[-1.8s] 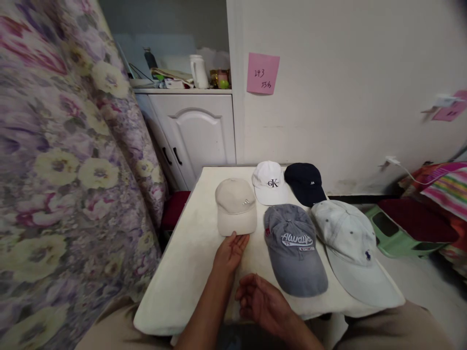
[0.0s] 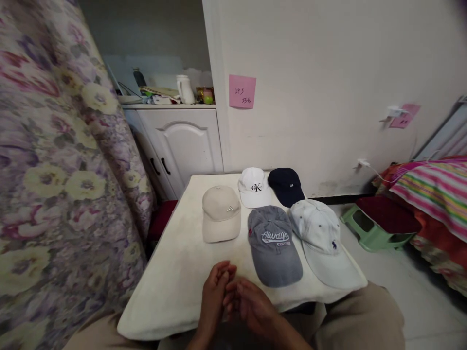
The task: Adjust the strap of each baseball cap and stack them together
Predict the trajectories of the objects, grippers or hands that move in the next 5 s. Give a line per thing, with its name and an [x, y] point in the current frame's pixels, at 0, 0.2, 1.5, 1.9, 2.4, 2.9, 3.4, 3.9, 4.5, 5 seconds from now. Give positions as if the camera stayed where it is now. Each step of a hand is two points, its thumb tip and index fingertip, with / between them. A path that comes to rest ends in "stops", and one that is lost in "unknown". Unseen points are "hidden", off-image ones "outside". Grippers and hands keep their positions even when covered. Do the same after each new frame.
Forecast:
beige baseball cap: [221, 212] [221, 212] [221, 212] [221, 212] [221, 212] [221, 212] [221, 212] [221, 212] [223, 211] [221, 222]
left hand: [231, 269]/[227, 264] [239, 282]/[241, 279] [253, 298]/[257, 300] [248, 270]/[237, 244] [253, 247]/[224, 211] [254, 245]/[228, 207] [254, 242]/[228, 206] [224, 253]/[219, 244] [219, 234]/[218, 225] [215, 255]/[214, 239]
right hand: [240, 284]/[229, 289] [244, 301]/[236, 302] [255, 317]/[250, 313] [272, 279]/[277, 245] [310, 242]/[331, 206] [307, 239]/[331, 201] [303, 234]/[325, 199] [235, 295]/[243, 303] [233, 299]/[240, 304] [235, 287]/[239, 293]

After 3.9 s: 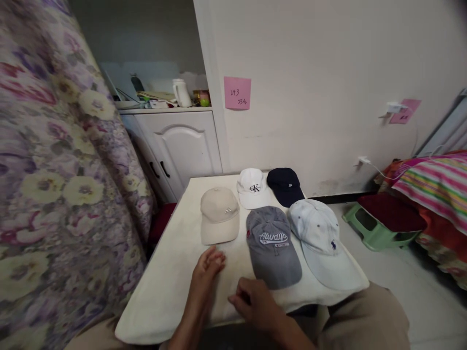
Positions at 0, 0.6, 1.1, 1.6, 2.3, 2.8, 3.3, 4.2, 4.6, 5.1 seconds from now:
beige baseball cap: [220, 215] [219, 213] [217, 225] [212, 254] [221, 323] outside outside outside outside outside
left hand: [221, 256]/[216, 247] [217, 237]/[216, 228] [213, 258]/[212, 242] [209, 306]/[208, 275] unknown
right hand: [232, 300]/[240, 307] [230, 303]/[237, 308] [232, 291]/[236, 297] [265, 263]/[255, 252] [285, 272]/[277, 264] [285, 311]/[284, 316] [290, 321]/[291, 329] [269, 341]/outside [268, 322]/[270, 332] [259, 343]/[248, 326]

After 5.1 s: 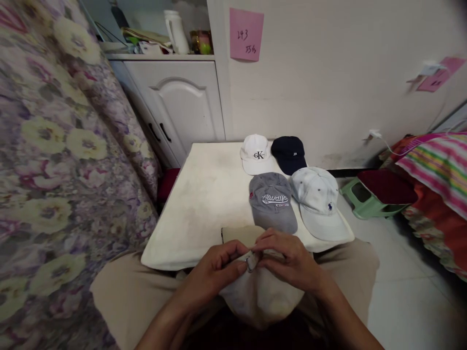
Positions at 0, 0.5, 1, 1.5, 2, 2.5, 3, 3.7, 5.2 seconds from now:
left hand: [253, 263]/[252, 267] [247, 256]/[248, 262] [248, 255]/[248, 260] [247, 248]/[247, 254] [248, 249]/[246, 256] [249, 248]/[249, 255] [253, 263]/[248, 269] [250, 259]/[246, 271] [247, 265]/[249, 258]
right hand: [258, 265]/[250, 253] [256, 260]/[252, 250] [255, 263]/[247, 259] [254, 254]/[249, 253] [257, 258]/[248, 257] [258, 251]/[261, 251] [263, 262]/[264, 261] [260, 256]/[260, 250] [268, 241]/[260, 241]

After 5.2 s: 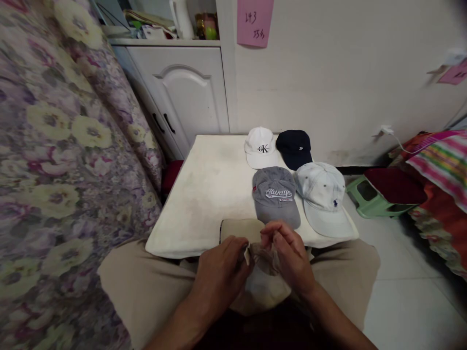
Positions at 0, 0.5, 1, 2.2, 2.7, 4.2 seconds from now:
beige baseball cap: [258, 275] [259, 275] [258, 269] [239, 276] [238, 254] [208, 227]
left hand: [248, 257]/[250, 250] [252, 259]/[251, 249] [250, 258]/[247, 251] [196, 207]/[200, 217] [201, 206]/[218, 205] [184, 261]/[183, 236]
right hand: [271, 234]/[262, 234] [253, 249]/[252, 254] [272, 228]/[271, 234] [289, 289]/[266, 263] [284, 238]/[271, 223] [250, 193]/[236, 197]

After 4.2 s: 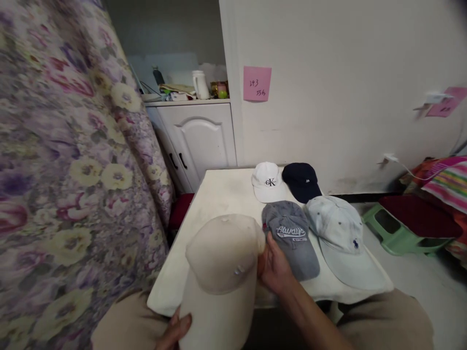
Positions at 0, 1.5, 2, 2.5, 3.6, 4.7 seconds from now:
beige baseball cap: [222, 275] [218, 198] stops
gray "Always" baseball cap: [291, 237] [291, 237] [291, 237] [291, 237] [289, 236] [298, 275]
left hand: [194, 321]/[194, 284] [208, 215]/[202, 210] [202, 218]/[197, 215] [229, 242]/[228, 238] [261, 243]/[262, 242] [271, 253]/[273, 250]
right hand: [264, 234]/[250, 237] [241, 264]/[240, 266] [242, 265]/[242, 266] [255, 274]/[253, 274] [308, 262]/[301, 254] unknown

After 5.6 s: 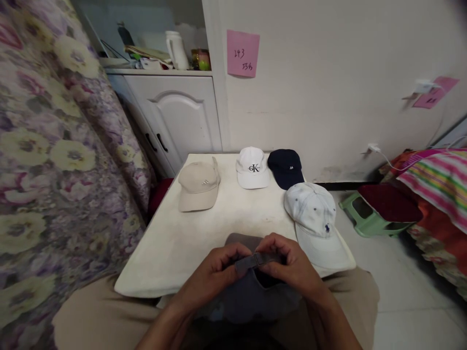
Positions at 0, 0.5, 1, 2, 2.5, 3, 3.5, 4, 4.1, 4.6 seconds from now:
gray "Always" baseball cap: [255, 287] [249, 290] [247, 289] [250, 291] [250, 290] [247, 292] stops
left hand: [248, 268]/[254, 266] [250, 266]/[249, 266] [245, 259]/[246, 263] [242, 266]/[250, 264] [248, 261]/[250, 264] [251, 263]/[245, 266] [253, 262]/[246, 266] [253, 259]/[245, 266] [252, 259]/[245, 266] [250, 263]/[245, 268]
right hand: [260, 268]/[259, 257] [257, 265]/[255, 255] [259, 261]/[253, 254] [257, 259]/[251, 253] [261, 258]/[255, 254] [258, 268]/[253, 263] [258, 271]/[256, 266] stops

